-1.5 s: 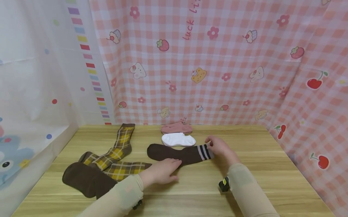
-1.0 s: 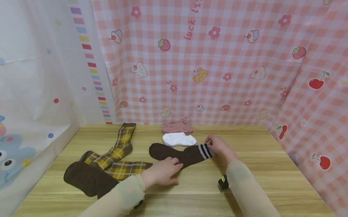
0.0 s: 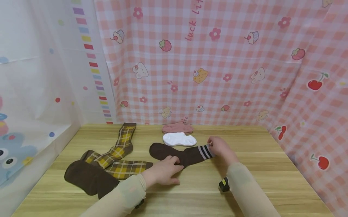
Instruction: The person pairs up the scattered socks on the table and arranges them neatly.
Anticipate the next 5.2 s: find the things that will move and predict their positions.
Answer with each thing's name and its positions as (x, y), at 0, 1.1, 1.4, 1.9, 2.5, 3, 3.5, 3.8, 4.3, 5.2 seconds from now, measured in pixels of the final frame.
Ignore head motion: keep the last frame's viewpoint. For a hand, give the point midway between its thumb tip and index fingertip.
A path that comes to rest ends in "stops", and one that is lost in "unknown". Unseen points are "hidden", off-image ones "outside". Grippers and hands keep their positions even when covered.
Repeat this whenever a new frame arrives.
left hand: (181, 172) (177, 160) (174, 156) (169, 150) (154, 149) (148, 151) (138, 153) (134, 153) (125, 152) (101, 149)
right hand: (207, 143) (199, 141) (196, 142) (193, 146) (186, 151) (181, 154) (173, 160) (168, 163) (159, 167) (144, 171)

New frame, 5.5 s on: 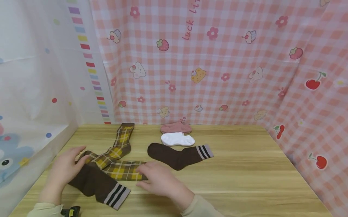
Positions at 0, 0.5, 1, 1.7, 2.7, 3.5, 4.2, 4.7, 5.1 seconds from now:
dark brown sock with striped cuff: (95, 182) (95, 182) (95, 182) (96, 181) (96, 181) (94, 179) (104, 167) (111, 159) (121, 155)
left hand: (91, 150) (85, 151) (82, 155) (80, 158) (79, 163) (72, 157) (78, 150) (84, 143) (93, 139)
right hand: (137, 175) (132, 181) (130, 185) (126, 189) (125, 189) (126, 178) (138, 155) (148, 145) (155, 139)

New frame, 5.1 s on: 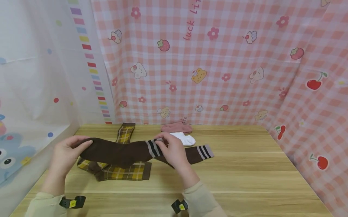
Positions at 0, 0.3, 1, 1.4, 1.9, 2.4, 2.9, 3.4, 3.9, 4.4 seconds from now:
dark brown sock with striped cuff: (122, 154) (129, 150) (148, 147) (159, 149) (170, 153) (175, 156) (178, 157) stops
left hand: (94, 138) (100, 134) (120, 129) (132, 131) (144, 135) (152, 137) (156, 138) stops
right hand: (156, 139) (163, 134) (181, 129) (190, 131) (198, 135) (202, 138) stops

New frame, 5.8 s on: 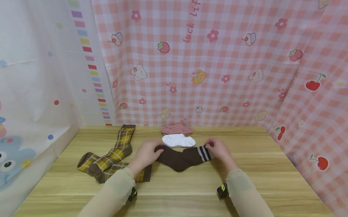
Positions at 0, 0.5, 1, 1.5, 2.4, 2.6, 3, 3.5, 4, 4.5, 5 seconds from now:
left hand: (163, 146) (174, 158) (177, 168) (177, 172) (175, 173) (175, 172) (176, 171) (175, 172) (171, 165) (165, 158) (161, 154)
right hand: (204, 144) (202, 144) (197, 153) (197, 157) (200, 159) (200, 158) (199, 156) (198, 155) (193, 151) (188, 150) (185, 150)

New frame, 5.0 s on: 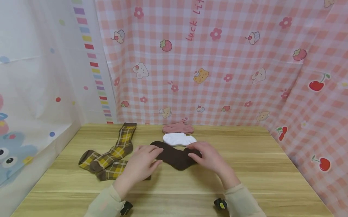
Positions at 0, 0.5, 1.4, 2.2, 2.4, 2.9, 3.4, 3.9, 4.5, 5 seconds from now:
left hand: (163, 153) (154, 149) (127, 145) (108, 145) (104, 145) (96, 143) (94, 142) (93, 144) (92, 148) (89, 151)
right hand: (186, 149) (179, 149) (165, 154) (156, 158) (154, 158) (149, 158) (146, 158) (145, 161) (146, 166) (147, 165)

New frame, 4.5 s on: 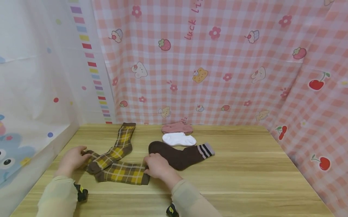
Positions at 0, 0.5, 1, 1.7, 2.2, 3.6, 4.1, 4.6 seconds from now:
yellow and brown plaid sock: (113, 172) (113, 175) (115, 171) (116, 163) (118, 160) (123, 145) (131, 139) (142, 138)
yellow and brown plaid sock: (121, 148) (121, 148) (118, 150) (111, 152) (109, 149) (119, 125) (132, 182) (132, 182)
left hand: (91, 149) (88, 152) (82, 148) (78, 142) (79, 136) (81, 111) (88, 112) (100, 113)
right hand: (145, 166) (146, 166) (147, 159) (154, 148) (162, 143) (174, 136) (181, 132) (192, 129)

